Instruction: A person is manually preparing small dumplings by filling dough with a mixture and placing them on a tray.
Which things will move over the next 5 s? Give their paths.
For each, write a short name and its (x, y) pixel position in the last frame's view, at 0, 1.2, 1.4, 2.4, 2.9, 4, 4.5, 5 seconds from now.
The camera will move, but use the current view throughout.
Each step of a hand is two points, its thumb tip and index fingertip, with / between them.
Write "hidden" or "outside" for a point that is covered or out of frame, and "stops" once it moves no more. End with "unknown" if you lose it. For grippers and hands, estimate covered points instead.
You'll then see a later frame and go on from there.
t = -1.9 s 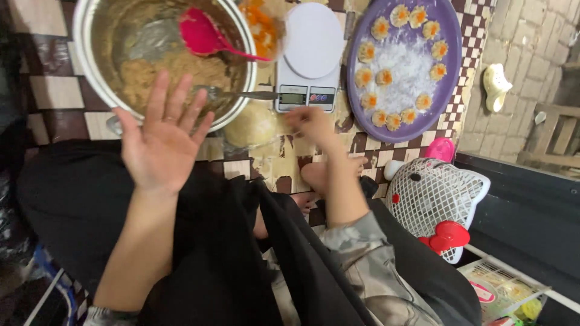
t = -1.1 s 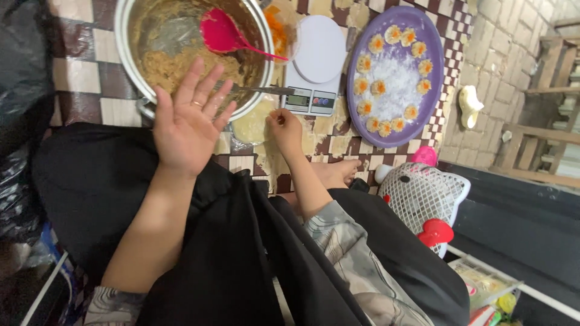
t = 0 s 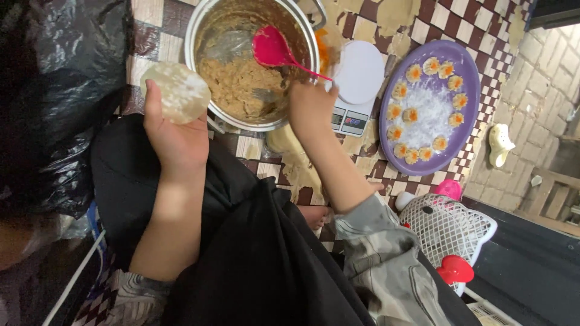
metal fork: (276, 95) (279, 75) (299, 77) (276, 98) (292, 99) (284, 106) stops
round dumpling wrapper: (176, 92) (189, 88) (212, 79) (249, 84) (238, 80) (366, 110) (362, 74) (361, 74)
left hand: (147, 80)/(164, 68) (157, 83)/(171, 72) (193, 81)/(199, 77) (216, 78)/(240, 63) (204, 73)/(226, 57) (376, 89)/(386, 87) (374, 62)/(366, 64) (372, 119)/(360, 109)
right hand: (299, 94)/(297, 94) (296, 82)/(296, 82) (320, 89)/(320, 87) (304, 118)/(292, 115) (321, 121)/(313, 120) (423, 127)/(427, 121) (448, 132)/(446, 126) (449, 132)/(448, 126)

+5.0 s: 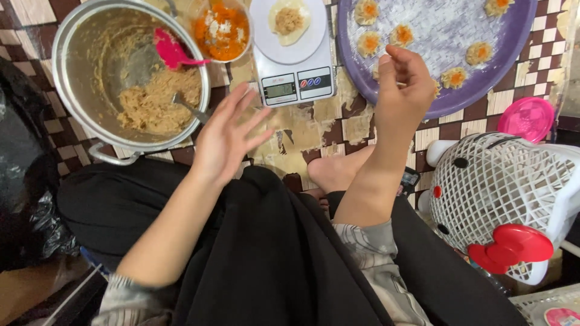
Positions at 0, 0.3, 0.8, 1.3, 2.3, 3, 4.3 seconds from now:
metal fork: (190, 108) (190, 108) (190, 108) (157, 96) (180, 88) (142, 99) (197, 46)
left hand: (233, 98)/(247, 82) (188, 157)/(202, 134) (35, 167)/(4, 160) (32, 151)/(31, 136) (26, 155)/(26, 136) (24, 156)/(26, 137) (36, 154)/(31, 138)
right hand: (386, 58)/(385, 49) (372, 64)/(372, 55) (207, 150)/(205, 100) (142, 102)/(139, 98) (171, 71)/(183, 84) (125, 99)/(125, 96) (212, 37)/(219, 51)

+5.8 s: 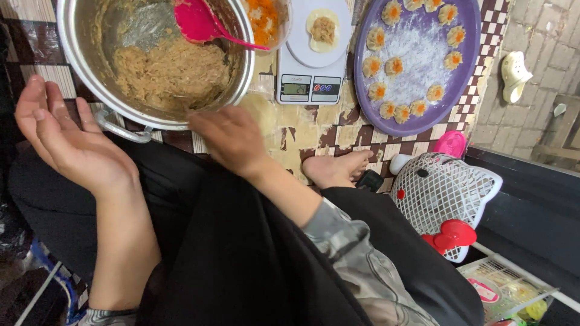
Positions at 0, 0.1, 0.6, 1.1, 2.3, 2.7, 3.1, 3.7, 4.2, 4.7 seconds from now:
metal fork: (186, 106) (182, 109) (191, 125) (191, 125) hidden hidden hidden hidden hidden hidden
round dumpling wrapper: (323, 30) (323, 30) (323, 30) (323, 30) (366, 70) (409, 216) (381, 297) (389, 310) (358, 291) (348, 267)
left hand: (45, 115)/(40, 92) (43, 116)/(39, 93) (41, 118)/(39, 95) (219, 215)/(242, 183) (371, 39)/(406, 8) outside/(523, 183) outside/(495, 284) outside/(455, 285) outside/(405, 259) outside/(367, 242)
right hand: (196, 124)/(191, 121) (189, 122)/(182, 117) (187, 167)/(179, 120) (330, 59)/(320, 55) (431, 102)/(446, 95) (493, 296)/(506, 267) outside outside outside (434, 324)/(445, 324)

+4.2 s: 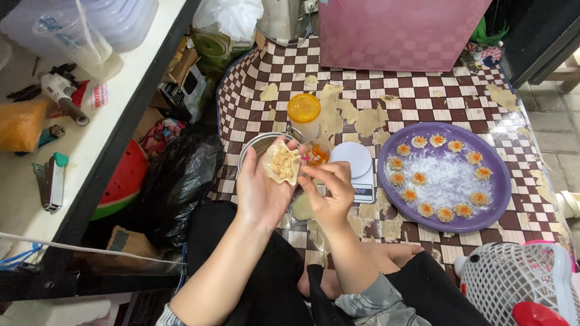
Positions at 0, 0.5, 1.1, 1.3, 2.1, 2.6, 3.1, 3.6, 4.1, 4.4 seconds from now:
left hand: (249, 147)/(285, 136) (250, 153)/(283, 143) (251, 155)/(278, 154) (253, 159)/(285, 153) (259, 159)/(288, 151) (254, 160)/(284, 150) (260, 158)/(286, 153) (267, 159)/(285, 157) (274, 162)/(287, 152) (272, 165)/(284, 157)

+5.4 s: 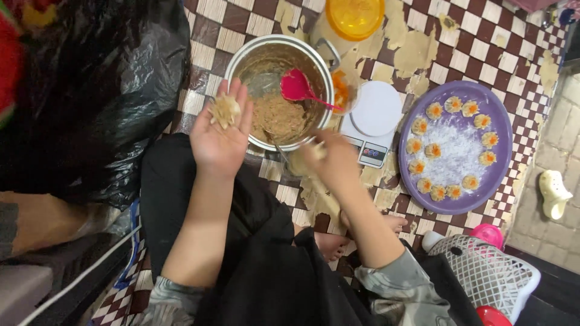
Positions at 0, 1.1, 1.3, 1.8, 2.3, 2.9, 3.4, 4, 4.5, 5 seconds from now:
metal fork: (280, 152) (292, 105) (266, 115) (263, 112) (278, 107) (301, 125) (303, 122) (305, 119) (318, 110) (283, 118)
round dumpling wrapper: (224, 110) (232, 107) (235, 106) (242, 111) (242, 113) (263, 125) (275, 137) (249, 118) (243, 116) (242, 114)
left hand: (209, 103)/(224, 83) (214, 99)/(229, 90) (219, 99)/(235, 88) (227, 98)/(239, 97) (226, 102)/(239, 96) (255, 104)/(278, 102) (272, 115)/(294, 119) (238, 101)/(255, 93) (232, 100)/(242, 101) (230, 99)/(244, 95)
right hand: (300, 148)/(309, 136) (309, 104)/(323, 107) (280, 118)/(296, 120) (285, 115)/(297, 119) (298, 110)/(311, 117) (308, 127)/(301, 117) (283, 136)/(286, 133) (321, 130)/(320, 124) (339, 118)/(349, 123) (306, 123)/(314, 125)

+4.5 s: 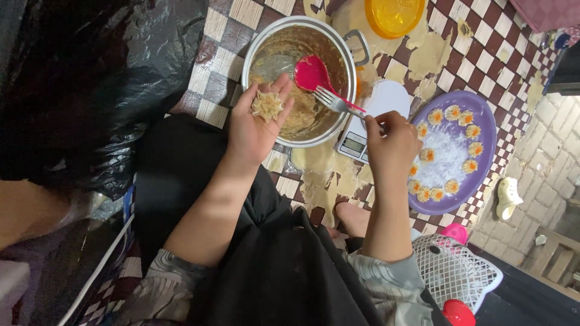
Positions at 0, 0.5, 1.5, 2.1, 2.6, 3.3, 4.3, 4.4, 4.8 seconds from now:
metal fork: (346, 108) (319, 117) (305, 121) (317, 114) (309, 116) (310, 114) (343, 108) (333, 121) (309, 136)
round dumpling wrapper: (267, 105) (266, 102) (269, 107) (267, 104) (266, 106) (271, 107) (273, 105) (273, 105) (283, 111)
left hand: (256, 84)/(269, 88) (254, 82)/(271, 81) (261, 84)/(278, 78) (252, 83)/(270, 79) (256, 82)/(274, 71) (263, 85)/(279, 71) (264, 84)/(277, 67) (263, 85)/(277, 68) (270, 87)/(298, 80)
right hand: (366, 119)/(374, 125) (343, 125)/(350, 128) (326, 130)/(334, 136) (341, 128)/(347, 132) (335, 131)/(342, 134) (335, 125)/(340, 131) (362, 118)/(369, 129) (351, 124)/(356, 137) (316, 146)/(314, 138)

